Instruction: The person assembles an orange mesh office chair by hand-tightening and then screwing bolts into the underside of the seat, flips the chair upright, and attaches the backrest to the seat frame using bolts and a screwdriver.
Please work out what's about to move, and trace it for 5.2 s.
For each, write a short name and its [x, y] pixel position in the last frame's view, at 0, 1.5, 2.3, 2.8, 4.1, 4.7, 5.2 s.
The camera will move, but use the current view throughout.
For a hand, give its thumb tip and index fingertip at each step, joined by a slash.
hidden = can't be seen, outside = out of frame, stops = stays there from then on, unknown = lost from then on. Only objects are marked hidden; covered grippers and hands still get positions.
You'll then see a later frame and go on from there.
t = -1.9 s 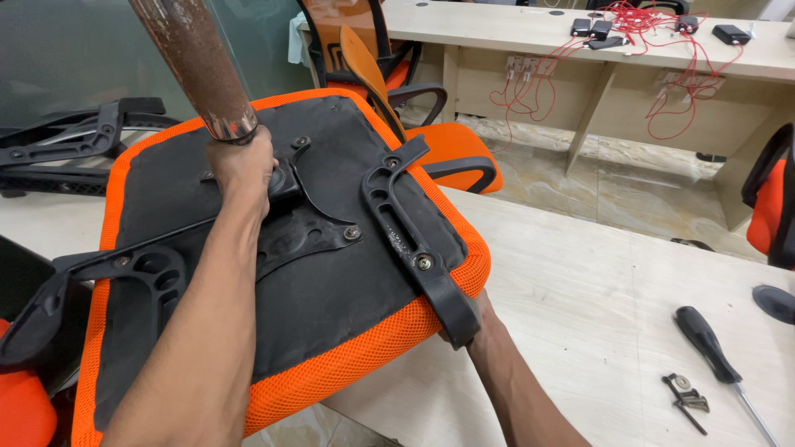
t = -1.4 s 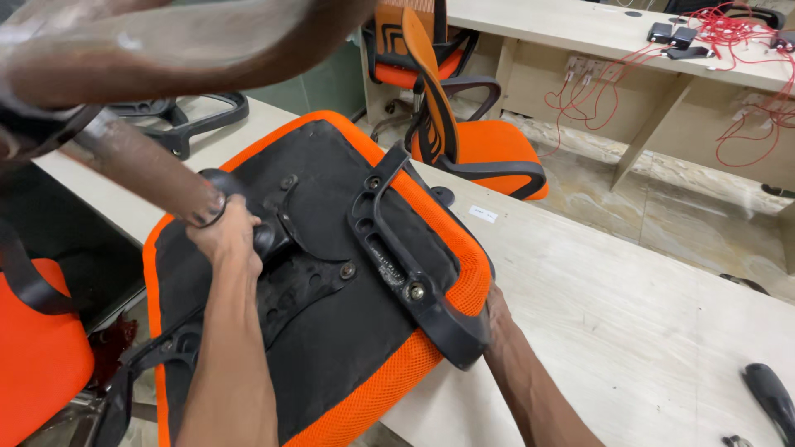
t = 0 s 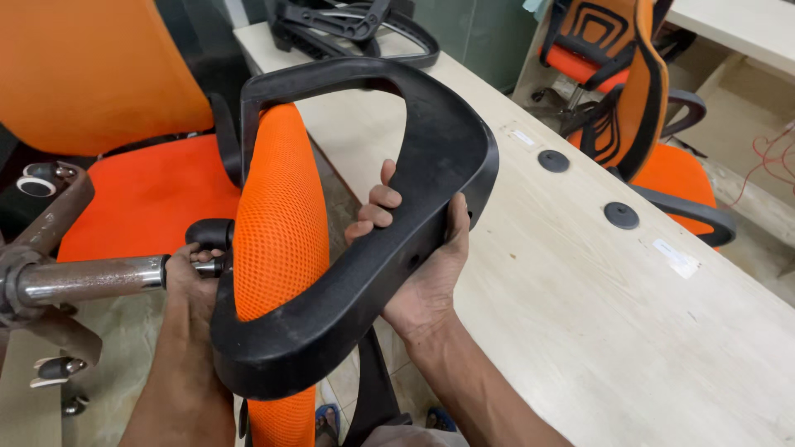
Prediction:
orange office chair seat with armrests and wheeled base: [281, 236] [85, 381] [130, 376] [137, 365] [169, 356] [188, 358] [172, 365]
left hand: [197, 244]/[191, 254] [28, 319]/[68, 318] [74, 270]/[117, 289] [22, 364]/[70, 371] [11, 385]/[19, 403] [38, 420]/[18, 436] outside
right hand: [457, 192]/[391, 164] outside [66, 334]/[58, 351] [272, 309]/[281, 298] [306, 344]/[318, 350] [307, 365]/[320, 368] [294, 357]/[307, 358]

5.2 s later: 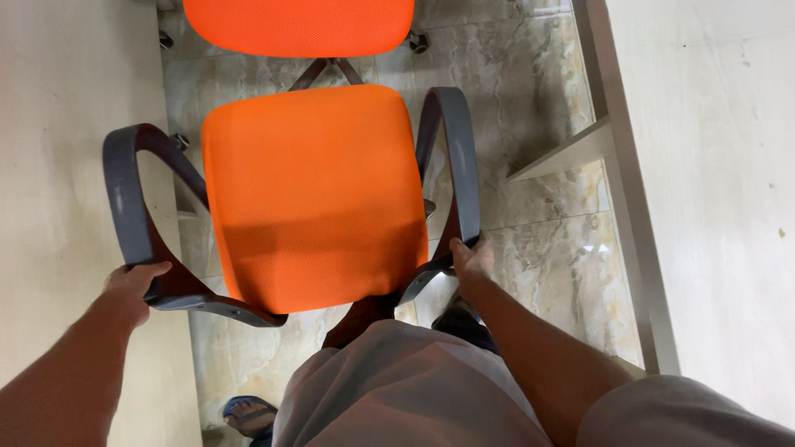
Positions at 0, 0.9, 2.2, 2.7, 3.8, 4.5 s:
orange office chair seat with armrests and wheeled base: [316, 196] [324, 196] [323, 212] [347, 230] [417, 210] [425, 188]
left hand: [168, 260]/[152, 267] [303, 274]/[277, 267] [198, 298]/[174, 292] [200, 274]/[188, 254] [344, 201]/[337, 181] [297, 226]/[278, 210]
right hand: [452, 241]/[461, 245] [436, 234]/[442, 232] [472, 252]/[488, 248] [485, 330]/[503, 331] [514, 308]/[534, 311] [518, 300]/[531, 297]

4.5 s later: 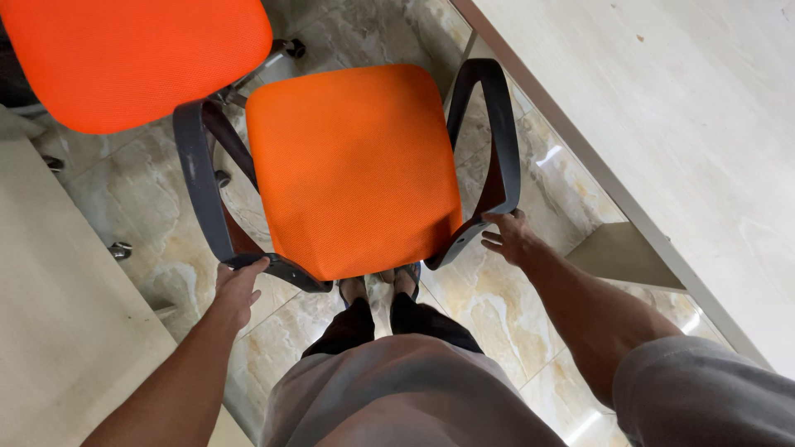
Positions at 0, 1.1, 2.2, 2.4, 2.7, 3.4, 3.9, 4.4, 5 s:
orange office chair seat with armrests and wheeled base: [354, 170] [355, 203] [358, 166] [354, 168] [338, 177] [358, 192] [355, 208] [352, 208] [360, 230]
left hand: [266, 264]/[243, 260] [202, 240]/[182, 250] [209, 226]/[191, 236] [219, 228]/[198, 236] [177, 287]/[216, 276] [194, 245]/[235, 252] [196, 244]/[229, 253] [226, 212]/[234, 243] [346, 200]/[332, 181]
right hand: [482, 215]/[493, 208] [488, 175]/[506, 170] [482, 166]/[509, 162] [483, 167]/[507, 163] [523, 172]/[500, 174] [506, 197]/[477, 185] [488, 181]/[467, 179] [494, 180]/[468, 193] [513, 188]/[499, 199]

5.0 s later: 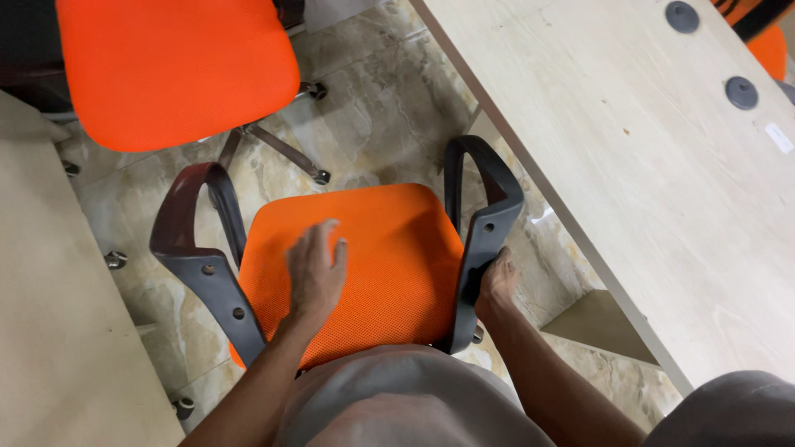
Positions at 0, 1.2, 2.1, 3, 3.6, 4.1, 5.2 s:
orange office chair seat with armrests and wheeled base: [354, 273] [384, 284] [398, 292] [534, 266] stops
left hand: [344, 243]/[333, 223] [482, 338]/[476, 323] [501, 323]/[474, 281] outside outside [772, 363]/[769, 327] outside
right hand: [509, 248]/[494, 257] [509, 288]/[482, 294] outside outside outside outside outside

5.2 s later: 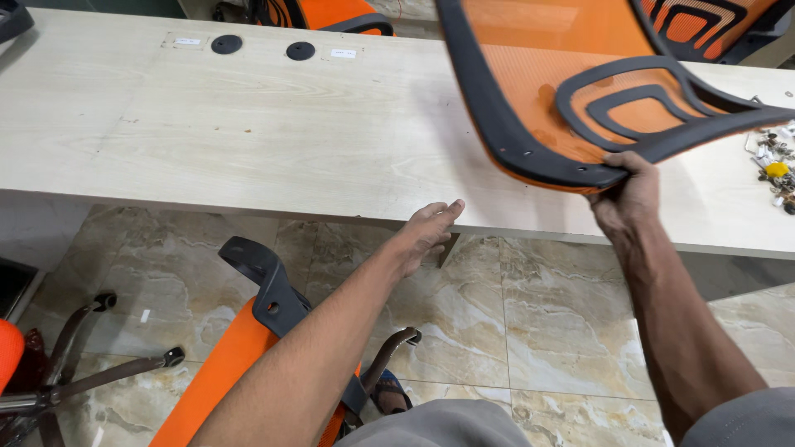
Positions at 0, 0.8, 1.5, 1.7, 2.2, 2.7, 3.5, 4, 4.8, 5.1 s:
orange mesh backrest with black frame: [584, 75] [223, 157] [173, 134] [174, 136] [165, 133] [163, 131] [156, 130] [162, 133] [146, 157] [159, 164]
bunch of bolts and washers: [532, 154] [532, 154] [532, 154] [532, 154] [532, 154] [522, 137] [415, 152] [428, 122] [403, 206] [391, 246]
left hand: [460, 203]/[444, 209] [246, 243]/[265, 245] [207, 240]/[206, 244] [200, 242]/[208, 257] [211, 226]/[202, 258] [201, 222]/[199, 252] [216, 213]/[191, 253] [218, 217]/[194, 254] [204, 234]/[180, 284] [201, 258]/[174, 301]
right hand: [609, 154]/[599, 139] [282, 201]/[279, 199] [266, 193]/[276, 176] [291, 193]/[301, 179] [464, 191]/[482, 169] [492, 146]/[520, 120] [404, 156]/[436, 122] [408, 126]/[427, 105] [323, 134]/[339, 119] [272, 109]/[282, 124]

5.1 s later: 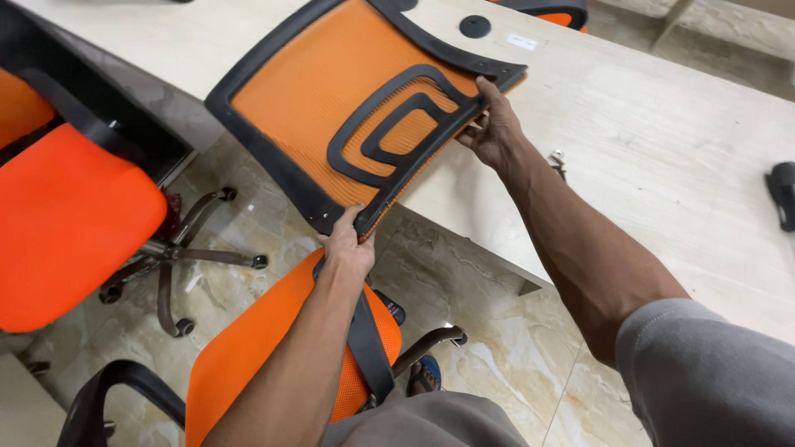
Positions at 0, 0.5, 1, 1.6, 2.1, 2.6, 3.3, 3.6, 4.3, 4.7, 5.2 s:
orange mesh backrest with black frame: [354, 106] [264, 176] [174, 251] [111, 303] [124, 323] [153, 320] [146, 335] [132, 327] [150, 309] stops
left hand: [360, 207]/[320, 231] [239, 289]/[234, 287] [159, 367]/[168, 353] [98, 419]/[99, 407] [108, 428]/[113, 415] [137, 418]/[143, 409] outside outside/[156, 445] [184, 442]/[198, 420] [213, 425]/[217, 408] [216, 429]/[224, 406]
right hand: [482, 85]/[477, 100] [374, 202]/[369, 199] [263, 276]/[266, 270] [209, 332]/[221, 328] [224, 347]/[225, 350] [237, 344]/[238, 345] [262, 381]/[268, 374] [260, 381]/[262, 369] [271, 383]/[276, 364] [285, 382]/[287, 359] [281, 388]/[276, 379]

